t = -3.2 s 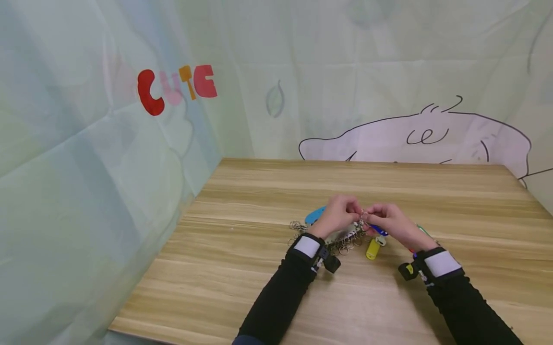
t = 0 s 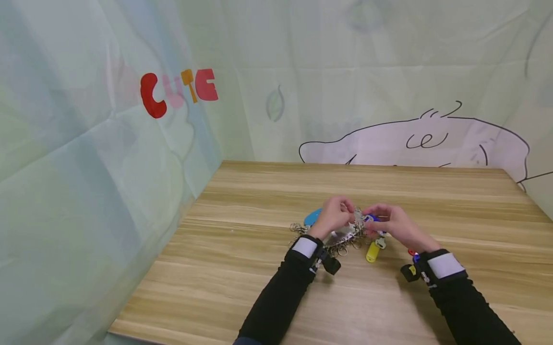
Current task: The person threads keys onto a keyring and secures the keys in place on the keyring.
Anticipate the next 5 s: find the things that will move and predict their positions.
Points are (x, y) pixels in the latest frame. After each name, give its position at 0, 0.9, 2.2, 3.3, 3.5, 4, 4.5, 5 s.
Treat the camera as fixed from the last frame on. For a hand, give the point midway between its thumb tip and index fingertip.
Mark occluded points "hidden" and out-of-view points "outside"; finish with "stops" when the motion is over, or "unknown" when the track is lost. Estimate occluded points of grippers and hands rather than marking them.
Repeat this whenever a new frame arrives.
left hand: (342, 216) (346, 217) (345, 218) (346, 217) (346, 217) (346, 217) (347, 220) (344, 241)
right hand: (353, 218) (361, 209) (363, 206) (364, 205) (364, 205) (364, 205) (367, 207) (374, 207)

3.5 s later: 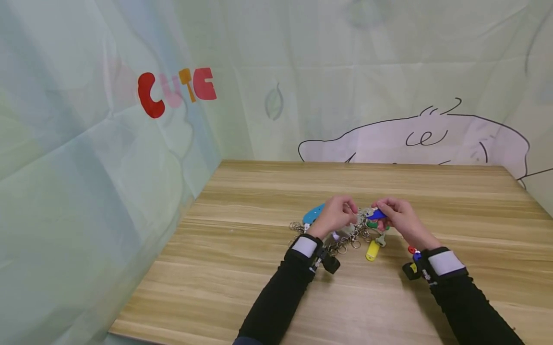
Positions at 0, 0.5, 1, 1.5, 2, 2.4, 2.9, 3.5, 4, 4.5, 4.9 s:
key with green tag: hidden hidden hidden (412, 232) (412, 232) (412, 232) (416, 233) (403, 215) (404, 211) (399, 213) (386, 228)
left hand: (345, 216) (345, 215) (347, 219) (344, 239) (341, 237) (341, 238) (347, 231) (347, 226) (343, 224) (340, 217) (350, 214)
right hand: (363, 204) (364, 204) (366, 206) (373, 206) (365, 234) (394, 220) (399, 225) (387, 202) (383, 199) (375, 201) (359, 216)

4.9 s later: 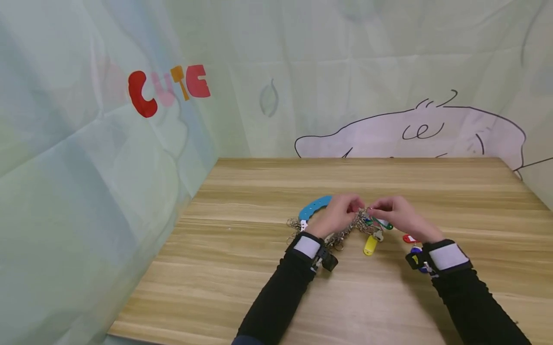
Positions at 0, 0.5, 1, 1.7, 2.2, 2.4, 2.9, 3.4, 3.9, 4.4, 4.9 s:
key with green tag: (383, 223) (372, 231) (372, 229) (372, 230) (374, 230) (375, 229) (375, 228) stops
right hand: (356, 212) (348, 221) (349, 218) (348, 218) (351, 217) stops

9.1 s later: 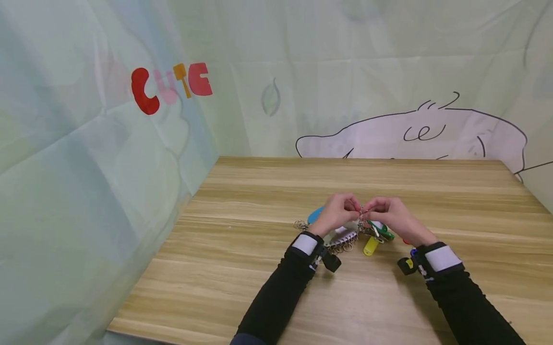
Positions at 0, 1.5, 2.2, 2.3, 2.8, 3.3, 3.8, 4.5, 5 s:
key with green tag: (382, 229) (381, 228) (381, 227) (380, 226) (380, 226) (380, 226) (381, 227) (378, 207) (373, 203)

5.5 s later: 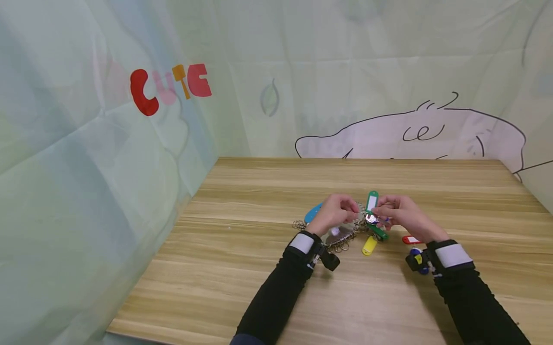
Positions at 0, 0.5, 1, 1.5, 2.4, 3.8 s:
key with green tag: (372, 203) (372, 203) (374, 204) (374, 217) stops
key with blue tag: (419, 261) (419, 261) (419, 261) (419, 261) (417, 255) (394, 226)
left hand: (346, 213) (347, 214) (348, 213) (342, 238) (340, 235) (338, 221)
right hand: (361, 209) (361, 210) (364, 210) (375, 211) (395, 243) (378, 219)

